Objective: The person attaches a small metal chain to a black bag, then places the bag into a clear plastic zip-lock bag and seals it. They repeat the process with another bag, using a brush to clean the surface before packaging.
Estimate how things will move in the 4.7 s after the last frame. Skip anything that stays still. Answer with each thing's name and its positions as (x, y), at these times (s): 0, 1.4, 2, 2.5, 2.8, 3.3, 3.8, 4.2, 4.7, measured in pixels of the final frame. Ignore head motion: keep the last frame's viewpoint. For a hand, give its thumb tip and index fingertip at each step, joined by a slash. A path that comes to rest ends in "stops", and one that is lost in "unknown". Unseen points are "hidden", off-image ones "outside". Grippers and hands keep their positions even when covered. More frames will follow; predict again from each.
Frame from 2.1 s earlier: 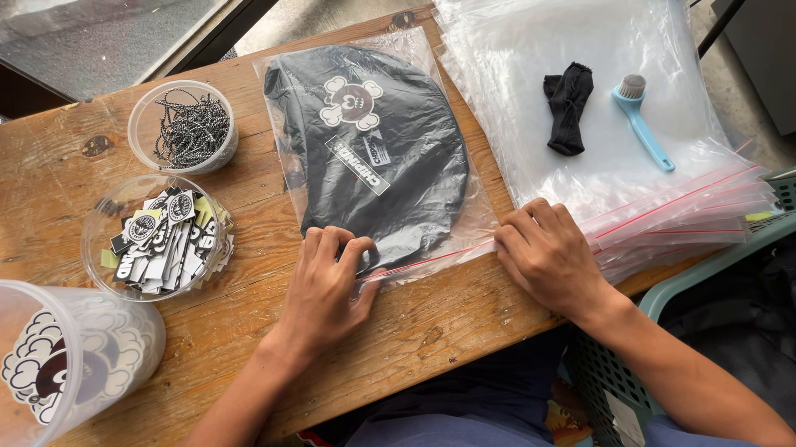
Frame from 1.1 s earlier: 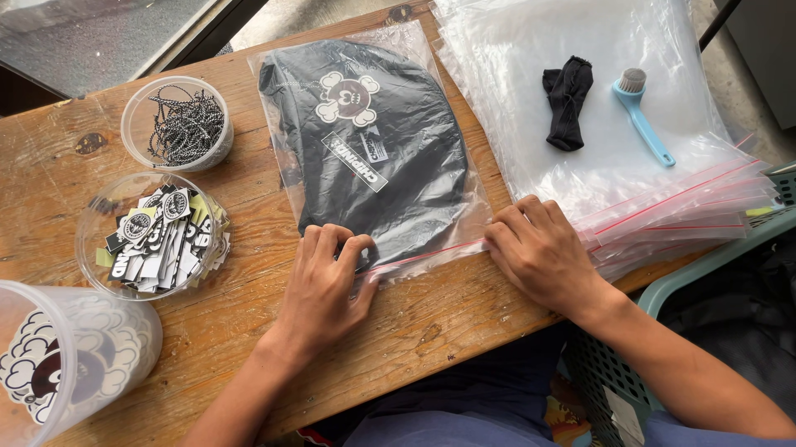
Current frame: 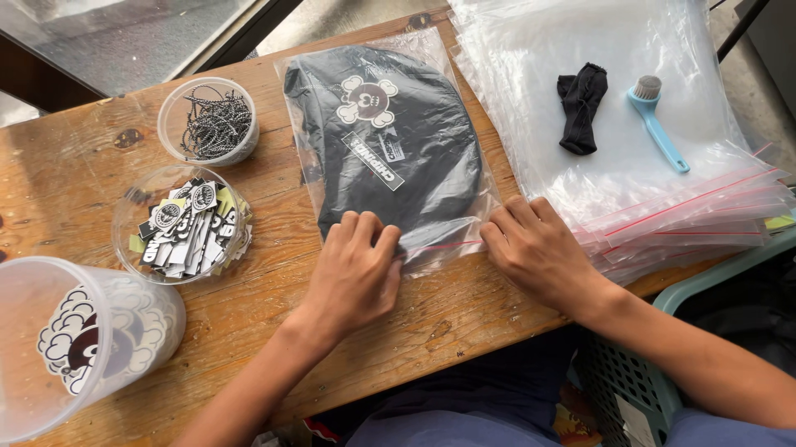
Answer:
left hand: (394, 265)/(392, 246) (411, 272)/(402, 255) stops
right hand: (489, 235)/(500, 241) (484, 247)/(495, 255) (482, 248)/(493, 261) (477, 255)/(485, 264) (467, 256)/(476, 263) (460, 260)/(471, 264) (454, 262)/(461, 264) (451, 264)/(460, 266) (445, 267)/(454, 270)

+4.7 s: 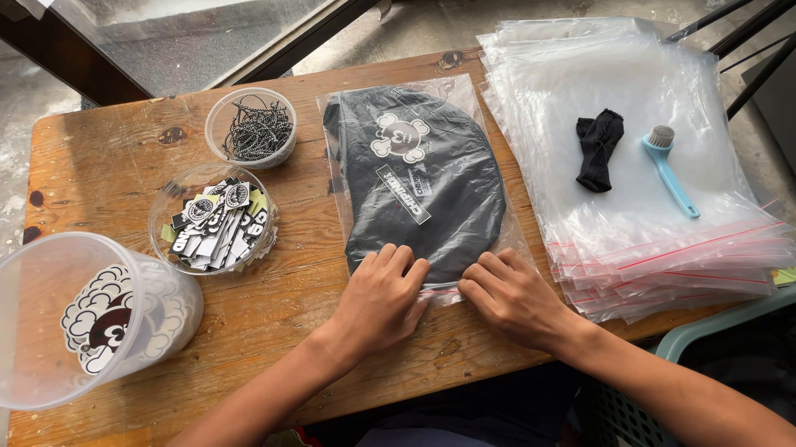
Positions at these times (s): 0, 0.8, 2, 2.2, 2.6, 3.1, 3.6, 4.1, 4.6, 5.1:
left hand: (423, 295)/(420, 277) (426, 293)/(423, 276) (425, 295)/(425, 280) (423, 292)/(421, 279) (420, 292)/(417, 276) (409, 301)/(415, 283) (407, 301)/(415, 283) (406, 301)/(413, 283) (406, 302)/(410, 282) (402, 306)/(410, 276)
right hand: (461, 287)/(469, 291) (451, 287)/(456, 288) (441, 297)/(457, 296) (435, 296)/(452, 297) (430, 296)/(449, 293) (431, 299)/(446, 295) (433, 296)/(444, 301) (426, 300)/(438, 302) (421, 300)/(439, 303) (415, 306)/(434, 302)

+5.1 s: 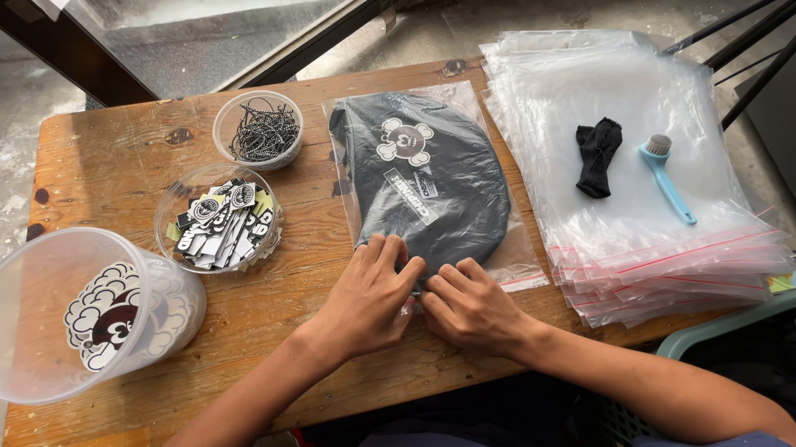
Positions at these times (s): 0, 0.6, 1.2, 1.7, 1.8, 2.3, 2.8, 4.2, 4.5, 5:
black bag in clear zip-lock bag: (423, 191) (425, 191) (426, 191) (425, 193) (424, 192) (425, 191) (423, 190) (462, 207) (503, 214) (469, 231)
left hand: (403, 308)/(411, 278) (401, 312)/(408, 276) (398, 318)/(408, 277) (395, 323)/(406, 277) (396, 321)/(405, 277) (396, 331)/(402, 278) (393, 326)/(400, 273) (426, 259)/(416, 230) (476, 252)/(483, 208) (476, 258)/(474, 228)
right hand: (416, 307)/(434, 303) (413, 304)/(430, 300) (410, 307)/(427, 300) (410, 310)/(425, 307) (408, 309)/(419, 308) (416, 310)/(419, 306) (402, 312)/(411, 306) (521, 127)/(550, 125) (576, 147)/(593, 150) (496, 183)/(459, 179)

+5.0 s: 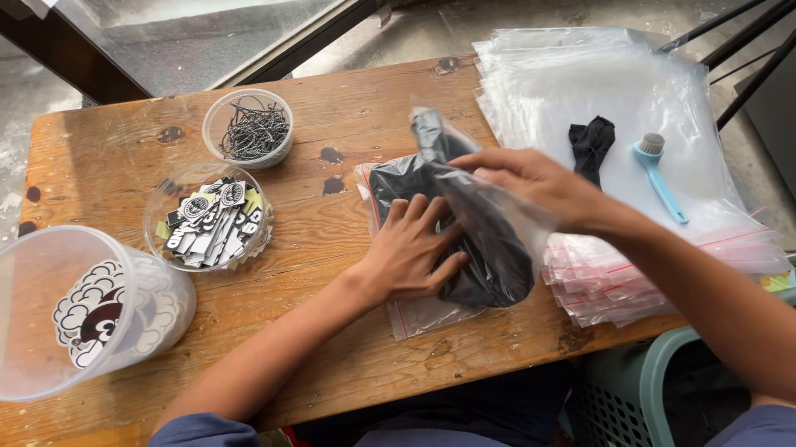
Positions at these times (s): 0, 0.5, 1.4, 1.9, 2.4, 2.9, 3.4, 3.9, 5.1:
black bag in clear zip-lock bag: (458, 230) (415, 238) (425, 244) (425, 246) (426, 247) (426, 247) (426, 249) (428, 251) (432, 252)
left hand: (465, 256)/(464, 227) (398, 224)/(388, 177) (430, 232)/(426, 176) (438, 218)/(448, 168) (437, 218)/(450, 170) (433, 214)/(451, 170) (405, 301)/(407, 270) (394, 298)/(401, 270) (398, 300)/(407, 269)
right hand: (483, 182)/(447, 178) (403, 274)/(431, 191) (398, 291)/(422, 210) (401, 292)/(419, 216) (404, 294)/(420, 220) (428, 293)/(425, 255) (411, 243)/(423, 234) (338, 187)/(351, 192) (344, 188)/(363, 189)

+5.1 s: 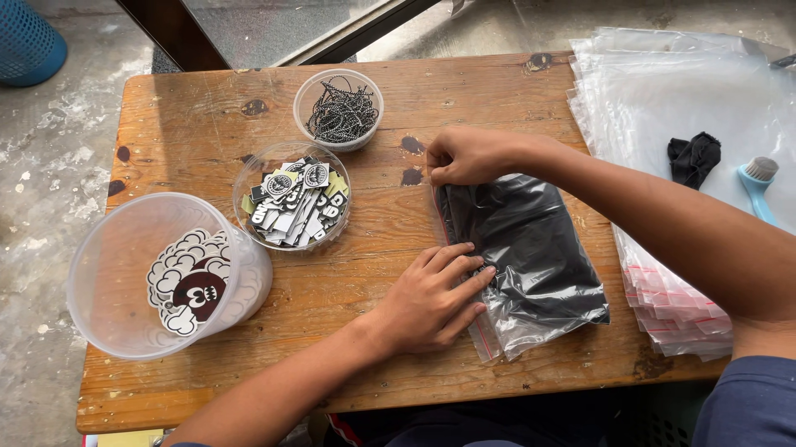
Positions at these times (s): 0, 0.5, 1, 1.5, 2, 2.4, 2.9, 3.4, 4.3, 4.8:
black bag in clear zip-lock bag: (517, 258) (520, 259) (519, 258) (521, 258) (525, 258) (525, 264) (527, 266) (528, 267) (529, 262) (539, 267)
left hand: (482, 305)/(492, 273) (482, 306)/(495, 273) (483, 305)/(493, 271) (484, 306)/(494, 273) (484, 307)/(497, 274) (485, 309)/(498, 278) (487, 311)/(500, 279) (489, 312)/(502, 278) (488, 307)/(503, 274) (441, 238)/(446, 219)
right hand: (426, 180)/(445, 184) (426, 176)/(440, 178) (427, 176)/(443, 178) (429, 188)/(446, 190) (435, 198)/(433, 183) (436, 202)/(442, 198) (439, 212)/(440, 211) (444, 206)/(440, 210) (440, 179)/(449, 182) (462, 191)/(500, 131)

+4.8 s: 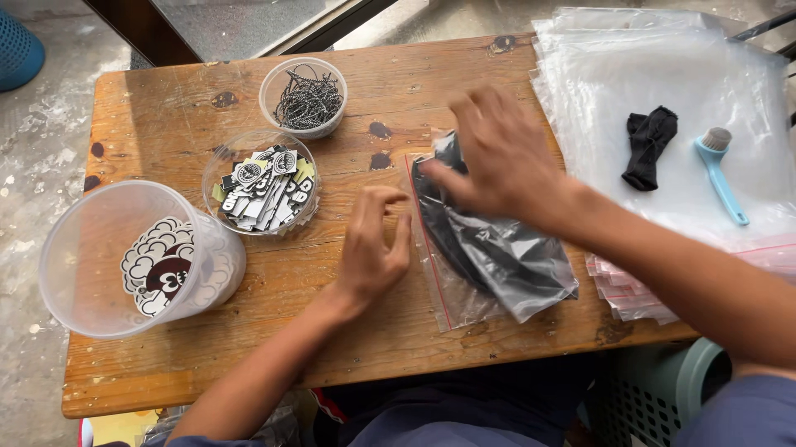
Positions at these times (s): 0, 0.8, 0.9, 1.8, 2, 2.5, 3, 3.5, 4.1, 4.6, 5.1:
black bag in clear zip-lock bag: (491, 236) (534, 276) (505, 307) outside outside hidden hidden hidden hidden hidden hidden
black zippered bag with white label: hidden hidden hidden hidden hidden outside outside outside outside (483, 267) (493, 258)
left hand: (405, 215)/(408, 197) (351, 258)/(340, 264) (340, 300)/(328, 294) outside outside outside (735, 427)/(728, 392) (689, 423)/(699, 396) (683, 292)/(657, 278) (426, 238)/(385, 185) (436, 236)/(434, 209)
right hand: (420, 168)/(453, 109) (668, 197)/(657, 185) (622, 207)/(612, 196) outside outside/(260, 446) outside outside outside outside (535, 337)/(552, 341) (789, 244)/outside

